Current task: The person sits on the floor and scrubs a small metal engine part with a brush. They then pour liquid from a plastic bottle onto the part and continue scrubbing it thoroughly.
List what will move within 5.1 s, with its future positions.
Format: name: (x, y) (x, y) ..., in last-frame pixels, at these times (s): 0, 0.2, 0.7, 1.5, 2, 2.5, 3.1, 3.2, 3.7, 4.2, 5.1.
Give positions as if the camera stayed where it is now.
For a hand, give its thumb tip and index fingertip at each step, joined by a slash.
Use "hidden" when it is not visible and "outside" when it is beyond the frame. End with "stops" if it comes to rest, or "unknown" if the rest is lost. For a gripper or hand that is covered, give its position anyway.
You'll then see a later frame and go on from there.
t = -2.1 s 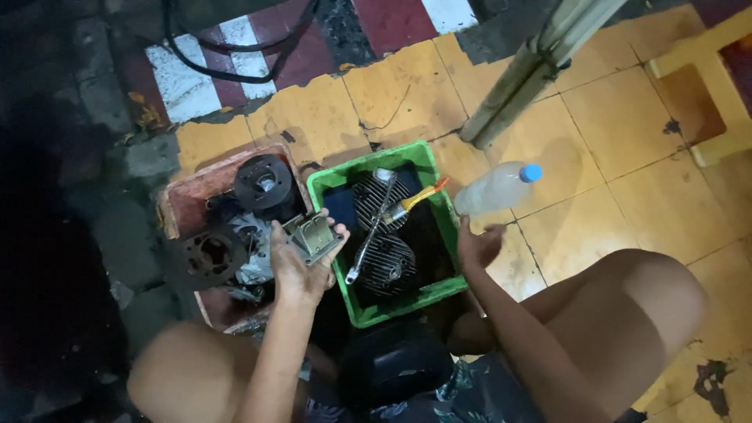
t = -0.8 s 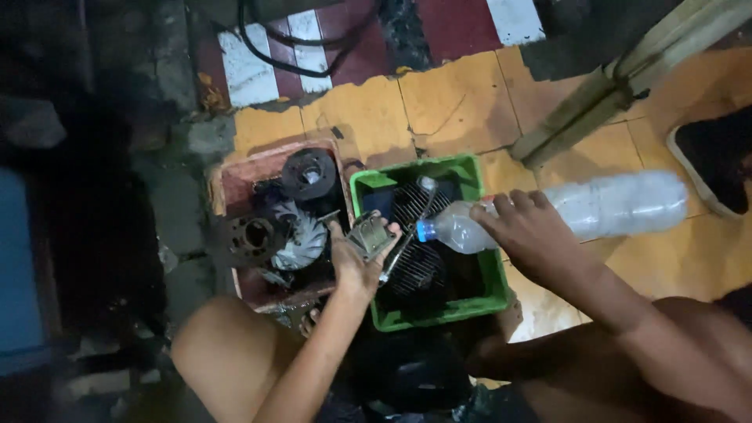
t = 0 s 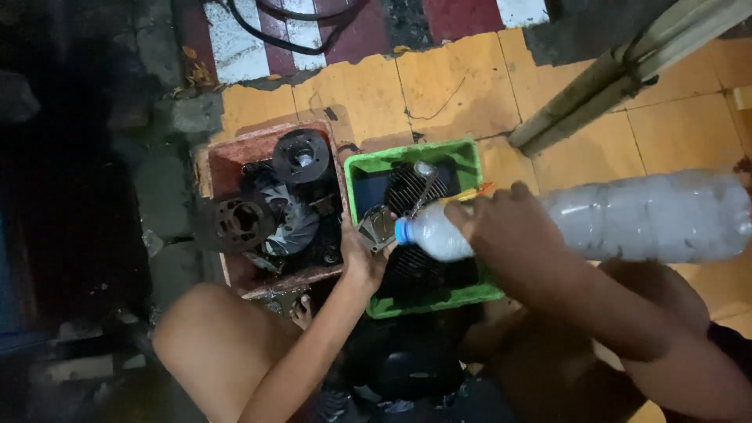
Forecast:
small metal engine part (reed valve): (377, 228) (376, 229) (381, 231) (389, 226) (391, 220) (383, 206) (369, 210) (369, 211) (366, 209) (367, 211) (370, 218)
clear plastic bottle with blue cap: (582, 221) (573, 234) (567, 214) (589, 219) (572, 210) (568, 152) (547, 186) stops
paintbrush with yellow and orange handle: (463, 196) (463, 196) (463, 196) (463, 196) hidden hidden hidden hidden hidden (455, 254) (489, 222)
left hand: (344, 215)/(377, 211) (345, 215)/(377, 212) (366, 207)/(386, 208) (392, 201)/(403, 198) (374, 192)/(402, 201) (370, 194)/(381, 163) (358, 193)/(371, 176) (357, 193)/(370, 176) (352, 190)/(367, 177) (352, 188)/(371, 178) (336, 193)/(375, 188)
right hand: (490, 240)/(464, 215) (483, 234)/(445, 213) (474, 224)/(445, 213) (493, 230)/(474, 225) (510, 223)/(475, 178) (545, 163)/(593, 147) (520, 229)/(559, 245) (502, 232)/(533, 235) (450, 251)/(445, 246) (452, 268)/(458, 251) (478, 224)/(473, 233)

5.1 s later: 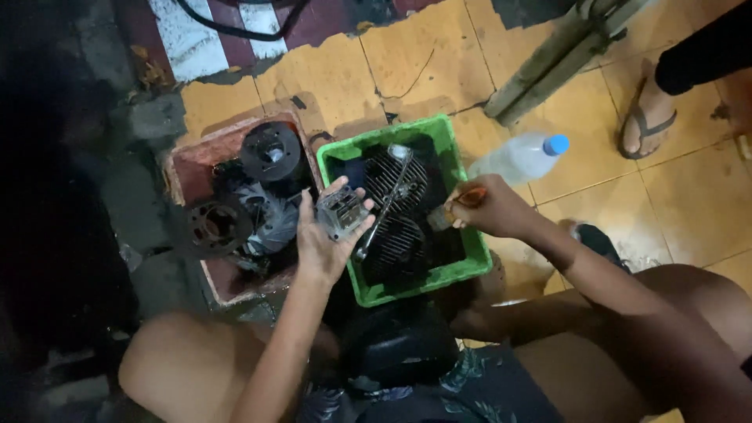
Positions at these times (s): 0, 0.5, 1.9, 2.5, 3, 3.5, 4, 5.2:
small metal engine part (reed valve): (342, 211) (348, 216) (345, 210) (327, 205) (352, 211) (351, 207) (336, 197) (319, 198)
paintbrush with yellow and orange handle: (456, 207) (457, 208) (400, 239) (402, 196) (435, 194) (432, 200) (423, 203) (387, 227)
left hand: (303, 190)/(344, 180) (306, 193)/(349, 183) (314, 201)/(342, 181) (292, 189)/(326, 164) (341, 179)/(370, 185) (333, 176)/(370, 176) (294, 176)/(347, 155) (271, 186)/(314, 163)
right hand: (451, 207)/(448, 216) (448, 219)/(448, 212) (389, 243)/(375, 237) (398, 197)/(386, 196) (423, 192)/(418, 190) (432, 195)/(424, 198) (416, 196)/(403, 194) (385, 223)/(372, 227)

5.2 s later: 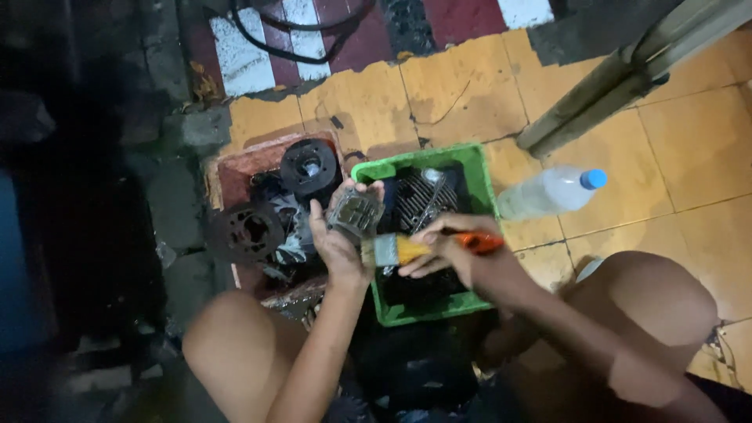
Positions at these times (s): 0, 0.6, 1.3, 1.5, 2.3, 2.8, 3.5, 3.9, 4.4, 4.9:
paintbrush with yellow and orange handle: (425, 247) (427, 268) (416, 279) (424, 260) (425, 263) (435, 238) (411, 282) (427, 256) (410, 278) (414, 267)
left hand: (311, 199)/(353, 180) (324, 200)/(367, 183) (322, 199)/(373, 184) (314, 197)/(367, 179) (318, 196)/(372, 178) (314, 199)/(362, 180) (322, 193)/(368, 179) (320, 196)/(368, 180) (321, 193)/(369, 177) (321, 203)/(349, 184)
right hand: (422, 242)/(409, 246) (426, 276)/(400, 260) (414, 297)/(397, 290) (429, 281)/(415, 266) (422, 290)/(410, 270) (426, 256)/(424, 247) (401, 266)/(411, 299) (418, 249)/(423, 267) (396, 266)/(406, 290) (399, 279)/(410, 280)

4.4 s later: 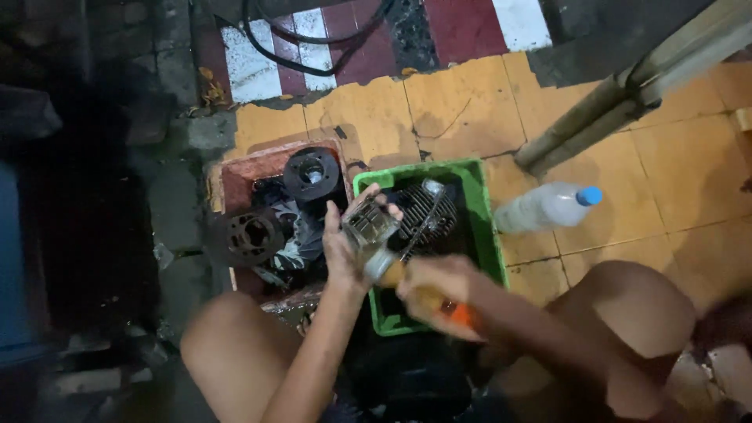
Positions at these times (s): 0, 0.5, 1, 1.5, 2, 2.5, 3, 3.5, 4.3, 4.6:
small metal engine part (reed valve): (370, 227) (373, 220) (385, 224) (386, 229) (398, 232) (397, 241) (398, 239) (399, 240) (405, 243) (407, 246)
paintbrush with yellow and orange handle: (414, 286) (420, 274) (436, 257) (438, 253) (450, 247) (452, 237) stops
left hand: (328, 200)/(376, 186) (329, 209)/(356, 193) (338, 214)/(362, 195) (335, 207)/(373, 191) (356, 219)/(372, 193) (355, 215)/(375, 190) (354, 221)/(379, 196) (358, 223)/(375, 196) (381, 235)/(389, 202) (384, 237)/(386, 198)
right hand: (401, 273)/(410, 297) (405, 285)/(415, 286) (421, 264)/(431, 270) (420, 255)/(432, 264) (439, 251)/(443, 256) (446, 242)/(445, 240) (449, 240)/(453, 241) (454, 232)/(457, 239) (458, 244)/(454, 247) (452, 246)/(450, 248)

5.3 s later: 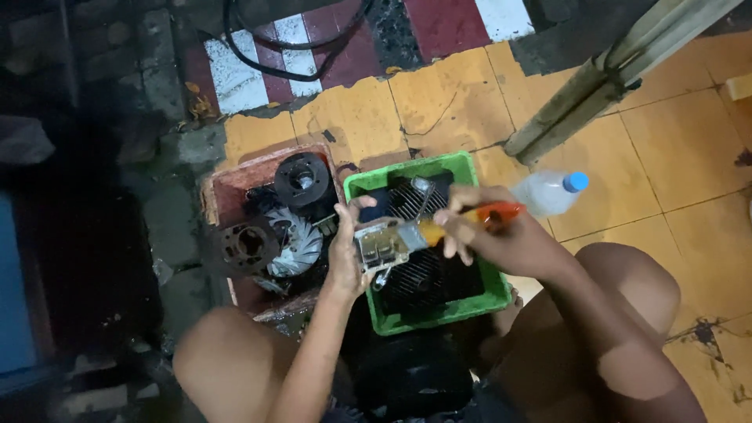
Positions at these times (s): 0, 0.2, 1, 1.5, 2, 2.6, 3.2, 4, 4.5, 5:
small metal engine part (reed valve): (380, 246) (372, 238) (362, 236) (358, 230) (365, 233) (363, 236) (366, 237) (366, 232) (362, 232) (359, 233)
paintbrush with yellow and orange handle: (447, 227) (440, 241) (419, 239) (408, 252) (407, 256) (407, 244) (413, 250) (416, 240) (412, 246) (408, 249)
left hand: (330, 206)/(373, 203) (326, 206)/(360, 205) (326, 209)/(364, 201) (322, 211)/(360, 197) (324, 222)/(364, 208) (326, 215)/(370, 204) (321, 217)/(370, 207) (327, 216)/(368, 206) (323, 214)/(366, 203) (320, 213)/(366, 200)
right hand: (444, 220)/(448, 229) (437, 244)/(439, 247) (418, 244)/(423, 249) (400, 260)/(401, 263) (400, 261)/(408, 269) (399, 251)/(403, 256) (402, 257)/(411, 267) (402, 244)/(412, 253) (401, 248)/(398, 252) (394, 254)/(395, 257)

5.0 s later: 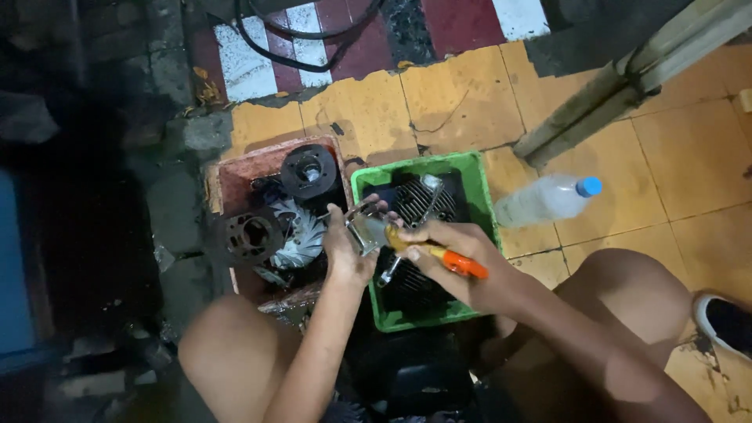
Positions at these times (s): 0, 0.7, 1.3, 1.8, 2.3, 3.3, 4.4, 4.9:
small metal engine part (reed valve): (368, 229) (371, 229) (368, 231) (370, 229) (369, 230) (370, 221) (382, 234) (386, 237)
paintbrush with yellow and orange handle: (424, 248) (424, 252) (420, 254) (424, 258) (426, 257) (417, 271) (445, 247) (445, 247)
left hand: (329, 206)/(376, 195) (332, 208)/(378, 197) (331, 207)/(377, 198) (331, 209)/(377, 198) (328, 212)/(374, 200) (330, 196)/(374, 187) (343, 185)/(402, 192) (345, 185)/(402, 190)
right hand: (410, 252)/(411, 256) (404, 252)/(405, 263) (412, 258)/(413, 266) (415, 262)/(418, 271) (420, 269)/(421, 275) (404, 277)/(404, 278) (436, 253)/(436, 265) (435, 245)/(430, 258)

